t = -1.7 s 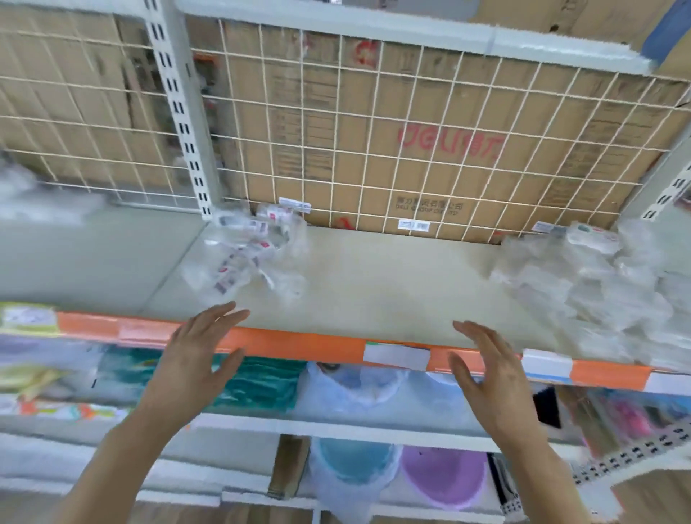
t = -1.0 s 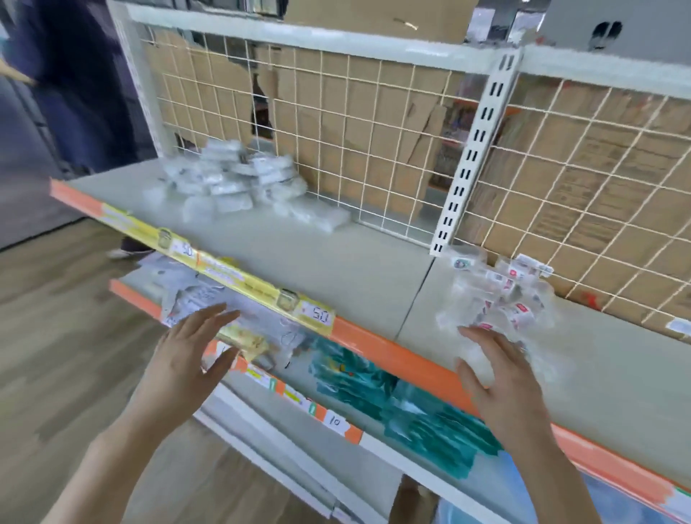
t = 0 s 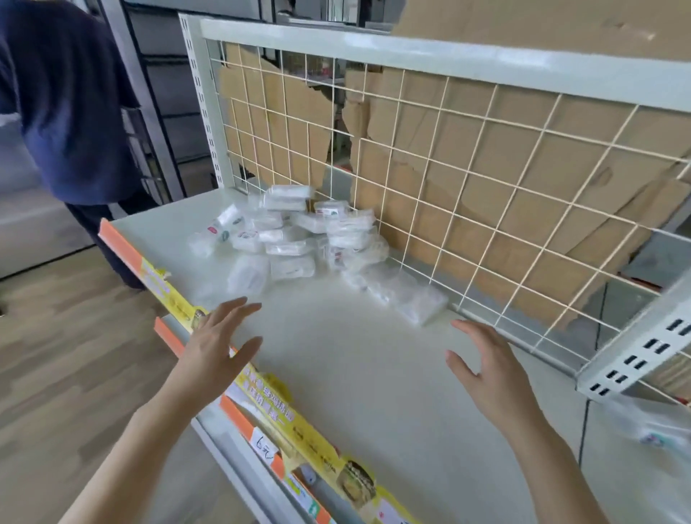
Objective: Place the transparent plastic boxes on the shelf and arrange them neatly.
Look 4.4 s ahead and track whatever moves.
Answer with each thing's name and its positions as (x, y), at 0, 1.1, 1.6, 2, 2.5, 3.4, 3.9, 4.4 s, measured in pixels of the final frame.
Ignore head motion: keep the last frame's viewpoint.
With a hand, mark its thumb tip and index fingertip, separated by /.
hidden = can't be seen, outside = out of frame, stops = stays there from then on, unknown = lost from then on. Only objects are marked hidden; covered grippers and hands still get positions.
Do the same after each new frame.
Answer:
clear plastic box: (248, 276) (255, 283) (275, 303) (379, 455) outside hidden hidden hidden
clear plastic box: (423, 306) (403, 341) (495, 475) outside hidden hidden hidden hidden
left hand: (257, 342)/(259, 308) (262, 304)/(264, 262) (281, 335)/(297, 282) (379, 517)/(415, 405) outside unknown
right hand: (448, 352)/(451, 322) (379, 341)/(416, 316) (445, 464)/(524, 442) outside unknown

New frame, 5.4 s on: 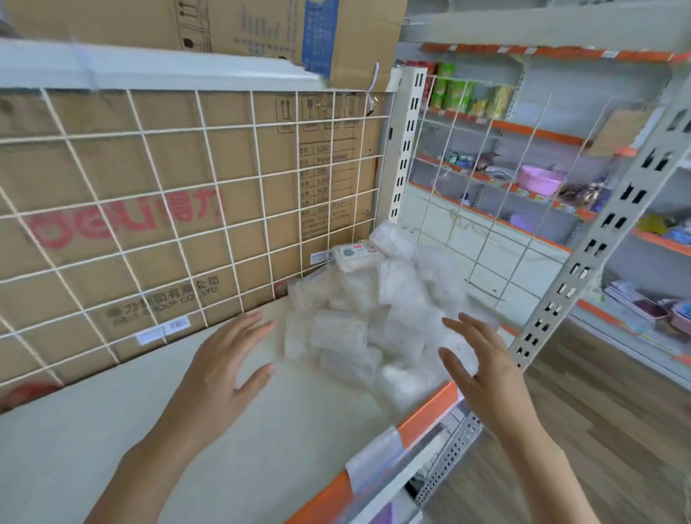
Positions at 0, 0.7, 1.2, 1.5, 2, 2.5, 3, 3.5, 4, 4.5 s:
left hand: (278, 358)/(279, 322) outside unknown
right hand: (441, 347)/(440, 320) outside/(262, 487) outside outside unknown

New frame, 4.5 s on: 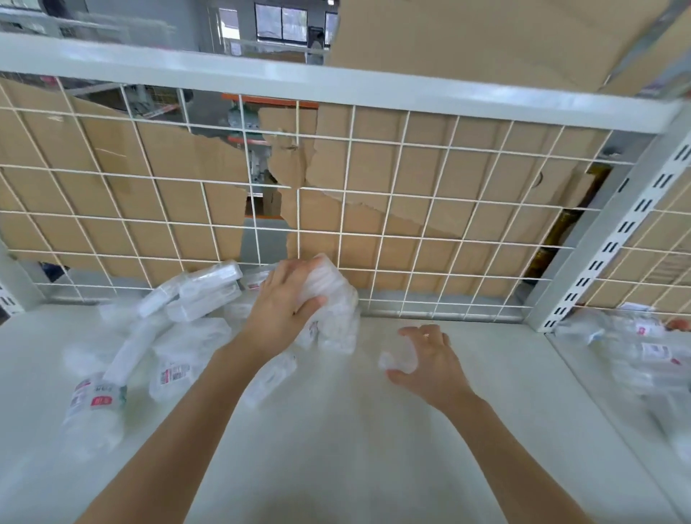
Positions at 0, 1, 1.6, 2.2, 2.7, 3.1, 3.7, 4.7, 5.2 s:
clear plastic box: (321, 281) (573, 458) outside outside outside outside outside outside outside
clear plastic box: (398, 354) outside outside outside outside outside outside outside outside
left hand: (323, 294)/(321, 256) (626, 501)/(582, 429) outside outside outside outside outside outside outside
right hand: (384, 369)/(397, 328) outside outside outside outside outside outside outside outside

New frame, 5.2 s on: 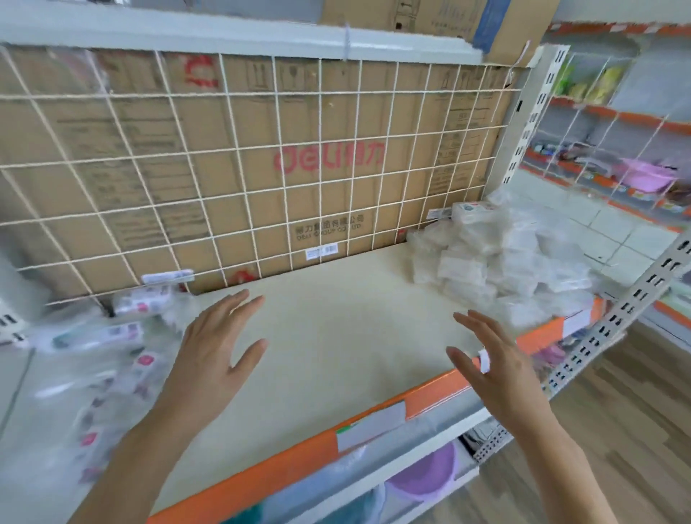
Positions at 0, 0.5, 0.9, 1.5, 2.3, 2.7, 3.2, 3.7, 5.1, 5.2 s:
left hand: (269, 329)/(264, 301) (7, 471)/outside outside unknown
right hand: (449, 349)/(452, 315) (295, 333)/(286, 299) (192, 392)/(165, 360) outside outside outside outside outside unknown

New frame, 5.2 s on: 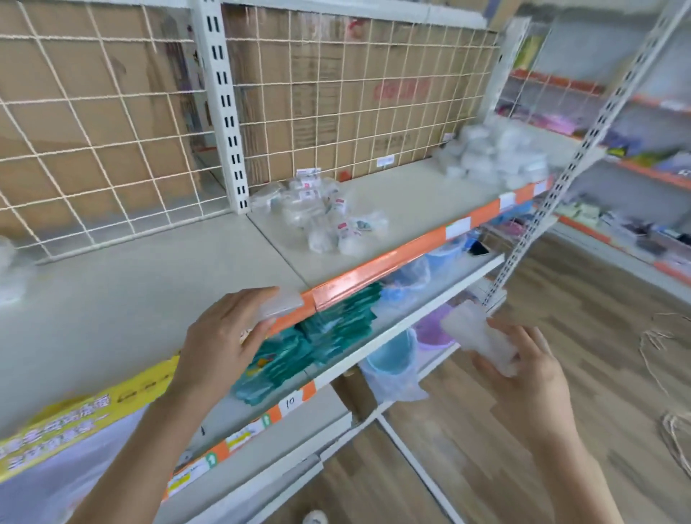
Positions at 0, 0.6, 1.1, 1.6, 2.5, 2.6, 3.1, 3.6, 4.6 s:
clear plastic box: (275, 306) (404, 217) (469, 191) (497, 164) (501, 133) (497, 136) (498, 131) (501, 128) hidden
clear plastic box: (480, 336) (569, 292) (622, 243) (614, 202) (549, 144) (544, 143) (541, 139) (543, 137) hidden
left hand: (270, 314)/(274, 289) (402, 224)/(406, 209) (465, 197)/(467, 183) (495, 170)/(491, 160) (492, 142)/(502, 135) (484, 151)/(498, 140) (499, 142)/(498, 136) (470, 151)/(458, 144) (431, 209)/(405, 205)
right hand: (469, 357)/(484, 326) (553, 309)/(578, 288) (605, 259)/(626, 243) (603, 217)/(615, 204) (541, 154)/(547, 146) (540, 150)/(541, 147) (537, 143)/(537, 141) (549, 158)/(551, 152) (509, 181)/(500, 172)

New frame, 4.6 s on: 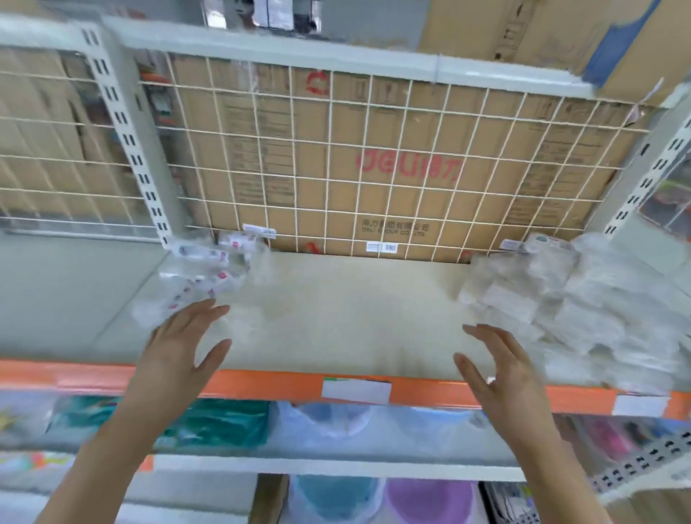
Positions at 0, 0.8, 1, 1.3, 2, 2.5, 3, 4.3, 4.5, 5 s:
round clear container with red label: hidden outside outside outside outside outside outside (66, 335) (91, 323) (65, 324)
left hand: (229, 341)/(227, 316) outside outside outside outside outside outside outside outside outside
right hand: (454, 355)/(459, 331) (66, 357)/(66, 328) (12, 343)/(13, 314) outside outside outside outside (63, 348)/(99, 312) (86, 336)/(124, 308) (65, 334)/(116, 310)

